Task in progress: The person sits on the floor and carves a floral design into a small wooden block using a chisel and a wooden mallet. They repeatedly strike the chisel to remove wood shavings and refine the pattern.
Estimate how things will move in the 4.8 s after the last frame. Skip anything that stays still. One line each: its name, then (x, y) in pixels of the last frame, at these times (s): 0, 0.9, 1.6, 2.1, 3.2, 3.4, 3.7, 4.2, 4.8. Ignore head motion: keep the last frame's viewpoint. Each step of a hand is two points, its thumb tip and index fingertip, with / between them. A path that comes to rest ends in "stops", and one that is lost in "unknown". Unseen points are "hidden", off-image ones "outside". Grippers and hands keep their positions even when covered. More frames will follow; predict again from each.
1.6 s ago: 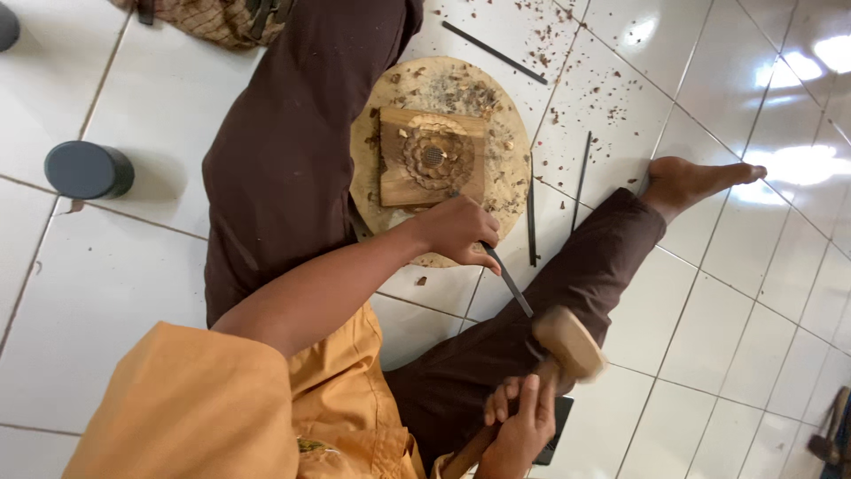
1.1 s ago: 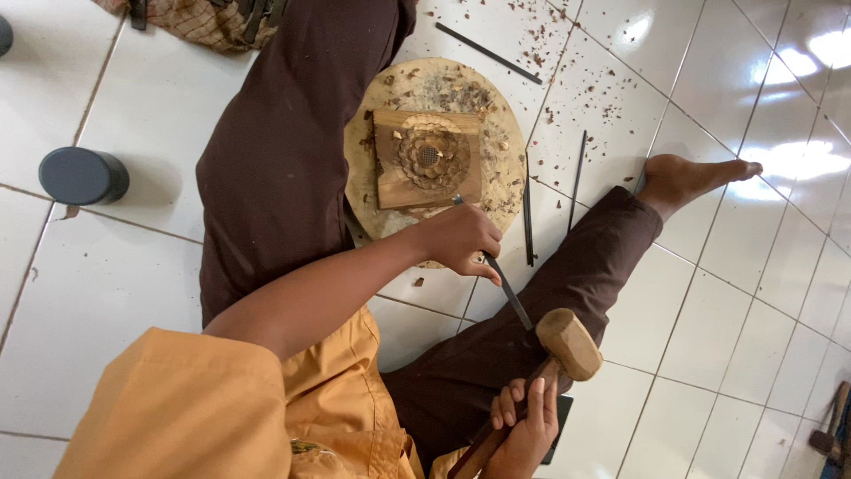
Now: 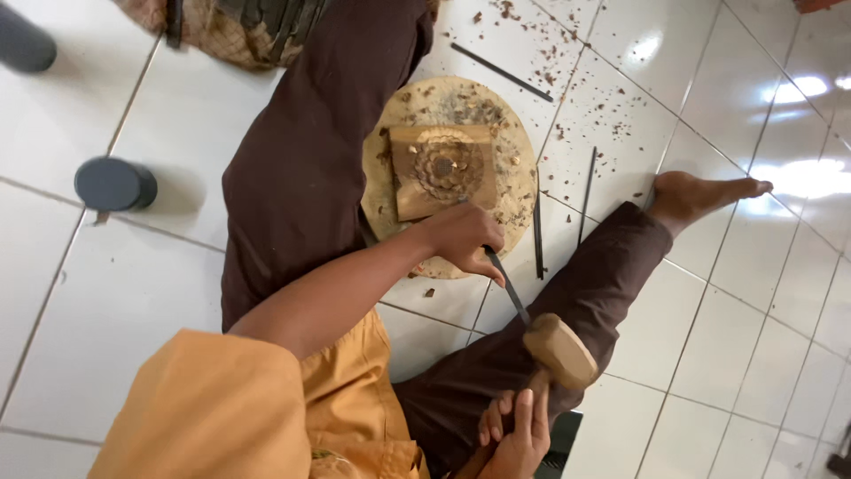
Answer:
dark metal chisel: (499, 266) (497, 265) (512, 253) (510, 248) (535, 230) (537, 231) (536, 231) (531, 231) (530, 227)
wooden mallet: (548, 371) (548, 364) (583, 353) (573, 342) (604, 320) (612, 317) (610, 320) (603, 317) (623, 317)
left hand: (500, 289)/(472, 251) (506, 296)/(478, 258) (522, 274)/(484, 241) (518, 273)/(488, 243) (548, 246)/(517, 233) (548, 247)/(515, 233) stops
right hand: (528, 395)/(544, 368) (530, 387)/(540, 364) (562, 376)/(572, 349) (552, 364)/(563, 342) (587, 339)/(581, 354) (594, 337)/(584, 339) (590, 343)/(586, 347) (589, 338)/(593, 318) (600, 336)/(593, 346)

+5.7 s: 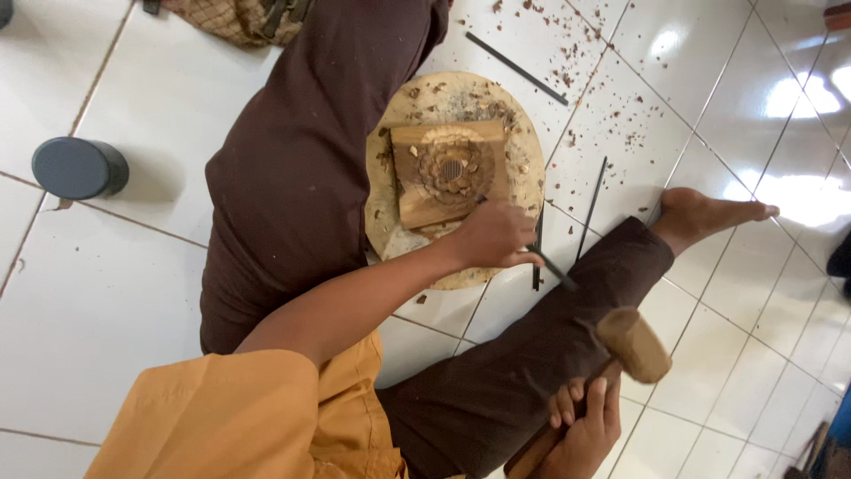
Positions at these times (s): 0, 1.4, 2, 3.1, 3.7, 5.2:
dark metal chisel: (532, 246) (555, 233) (555, 225) (553, 215) (550, 218) (546, 207)
wooden mallet: (616, 365) (594, 361) (653, 310) (666, 308) (651, 300) (631, 272)
left hand: (543, 268)/(515, 246) (559, 244)/(539, 232) (557, 233)/(542, 222) (554, 222)/(539, 213) (551, 223)/(543, 216) (522, 204)/(538, 205)
right hand: (600, 380)/(605, 359) (577, 376)/(575, 367) (628, 325)/(623, 344) (649, 321)/(661, 298) (633, 313)/(624, 330) (617, 287)/(618, 300)

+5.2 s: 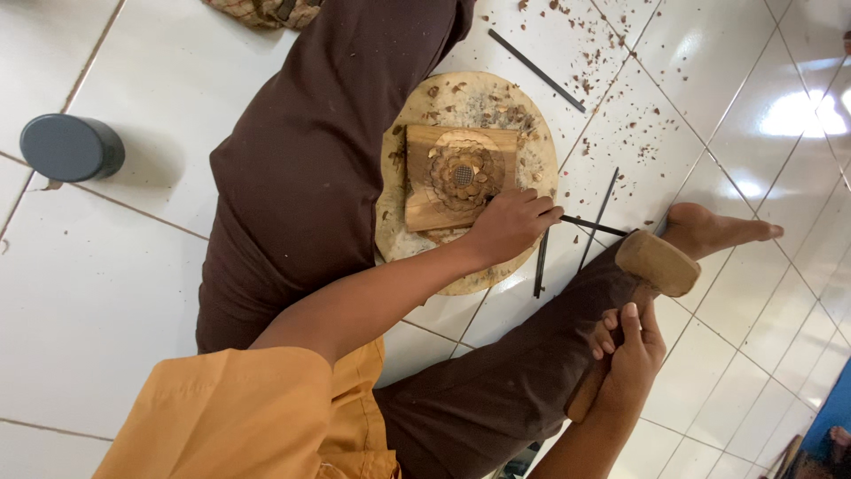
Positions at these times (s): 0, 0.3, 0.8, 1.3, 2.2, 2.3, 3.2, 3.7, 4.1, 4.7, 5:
dark metal chisel: (561, 217) (562, 220) (560, 237) (563, 240) (568, 226) (569, 223) (568, 230) (567, 221) (566, 230) (569, 222) (565, 239)
wooden mallet: (644, 290) (636, 298) (606, 319) (608, 332) (675, 308) (662, 292) (664, 309) (650, 315) (662, 301) (643, 331) (611, 351)
left hand: (536, 211)/(552, 214) (538, 212)/(553, 216) (549, 231)/(550, 232) (568, 252)/(557, 236) (568, 238)/(568, 215) (573, 236)/(570, 212) (570, 241)/(568, 219) (571, 230)/(562, 214) (570, 240)/(566, 223) (566, 230)/(571, 212) (567, 246)/(563, 232)
right hand: (628, 305)/(628, 317) (624, 313)/(626, 292) (593, 333)/(593, 332) (597, 343)/(599, 331) (656, 320)/(650, 316) (647, 314)/(657, 287) (651, 325)/(650, 326) (637, 325)/(630, 340) (651, 313)/(649, 306) (633, 341)/(630, 334) (607, 359)/(603, 359)

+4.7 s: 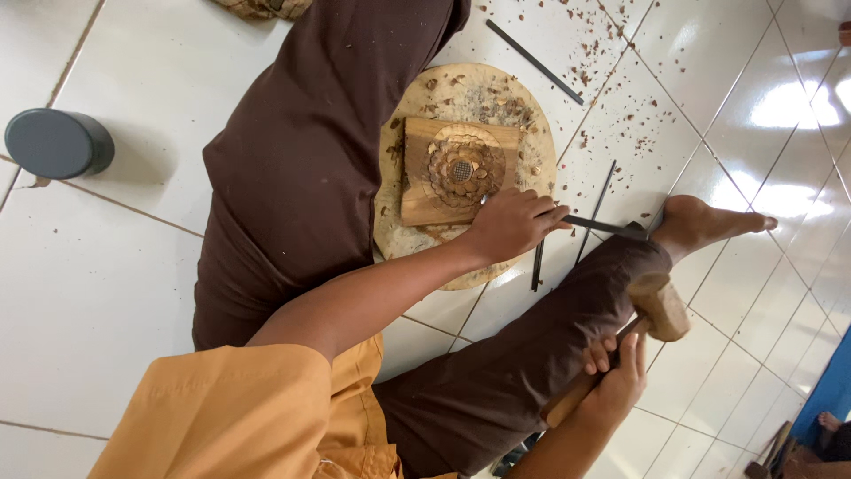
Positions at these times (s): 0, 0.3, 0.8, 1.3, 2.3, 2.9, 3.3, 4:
dark metal chisel: (566, 218) (562, 235) (500, 160) (502, 154) (499, 158) (503, 163) (502, 160) (541, 266)
wooden mallet: (640, 326) (608, 346) (604, 334) (598, 330) stops
left hand: (563, 226)/(568, 208) (564, 242)/(560, 228) (504, 187)/(486, 160) (483, 186)/(491, 150) (481, 214)/(489, 160) (489, 208)/(496, 157) (496, 173)/(491, 160) (551, 281)/(536, 267)
right hand: (629, 335)/(627, 328) (603, 354)/(600, 353) (594, 342)/(594, 345) (591, 342)/(595, 328) stops

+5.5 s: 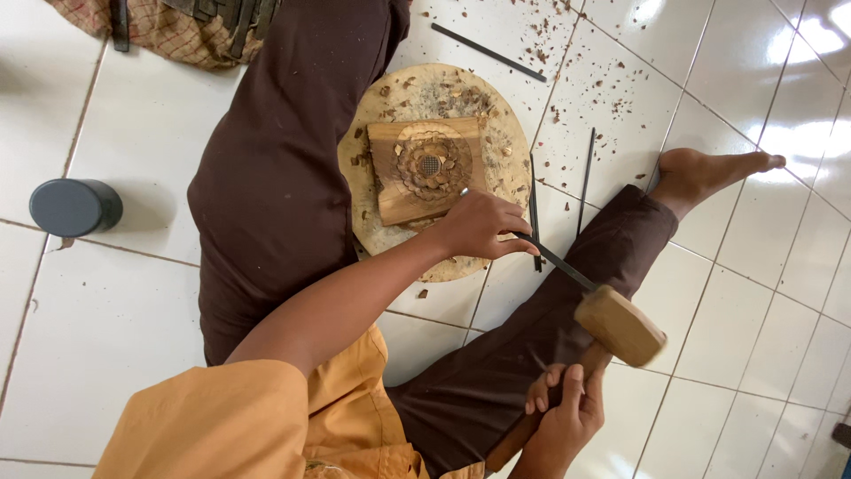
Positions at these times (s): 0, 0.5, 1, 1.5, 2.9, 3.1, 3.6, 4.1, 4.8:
dark metal chisel: (529, 241) (528, 239) (524, 237) (518, 242) (534, 219) (536, 212) (538, 205) (533, 206) (536, 223)
wooden mallet: (602, 349) (598, 347) (596, 343) (596, 353) (624, 296) (632, 284) (640, 271) (626, 274) (619, 307)
left hand: (536, 254)/(525, 240) (533, 253)/(522, 237) (536, 256)/(514, 237) (528, 260)/(507, 242) (544, 232)/(531, 220) (546, 223)/(533, 210) (545, 213)/(538, 202) (543, 216)/(533, 205) (546, 237)/(535, 224)
right hand: (576, 367)/(594, 340) (573, 365)/(574, 348) (568, 363)/(593, 336) (583, 367)/(576, 357) (605, 317)/(605, 296) (614, 306)/(618, 293) (628, 290)/(627, 274) (617, 294)/(618, 273) (601, 325)/(602, 310)

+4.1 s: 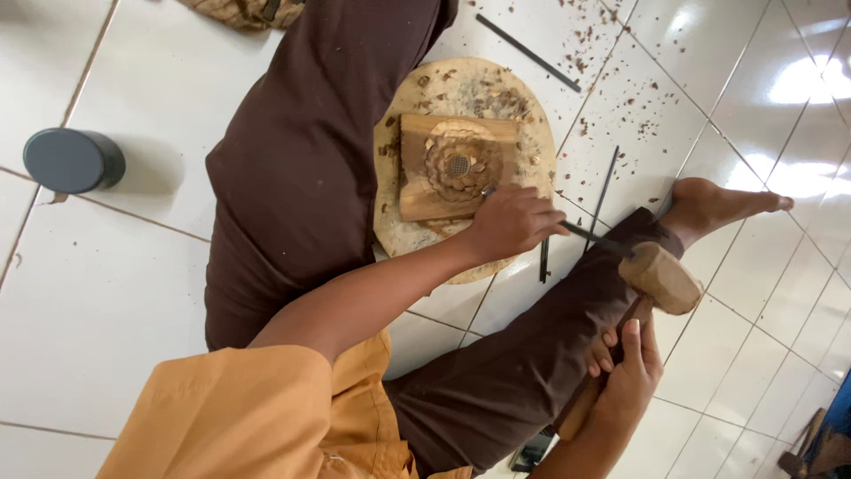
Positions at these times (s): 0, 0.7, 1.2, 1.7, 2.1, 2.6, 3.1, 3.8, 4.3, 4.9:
dark metal chisel: (558, 222) (559, 240) (560, 235) (562, 239) (559, 238) (552, 236) (552, 240) (543, 242) (549, 246) (511, 81)
wooden mallet: (644, 303) (634, 336) (640, 336) (649, 355) (645, 349) (635, 350) (627, 361) (603, 357) (602, 359) (592, 358)
left hand: (568, 233)/(557, 220) (568, 256)/(557, 240) (569, 252)/(556, 235) (570, 255)/(555, 238) (566, 253)/(551, 236) (561, 256)/(546, 236) (560, 260)/(548, 241) (553, 263)/(537, 243) (558, 267)/(542, 250) (507, 111)/(512, 147)
right hand: (632, 322)/(634, 301) (613, 352)/(616, 336) (618, 355)/(617, 338) (622, 366)/(613, 380) (619, 363)/(609, 372) (615, 362)/(614, 346) (607, 370)/(607, 362) (587, 368)/(589, 356) (585, 369)/(584, 368) (577, 368)/(576, 371)

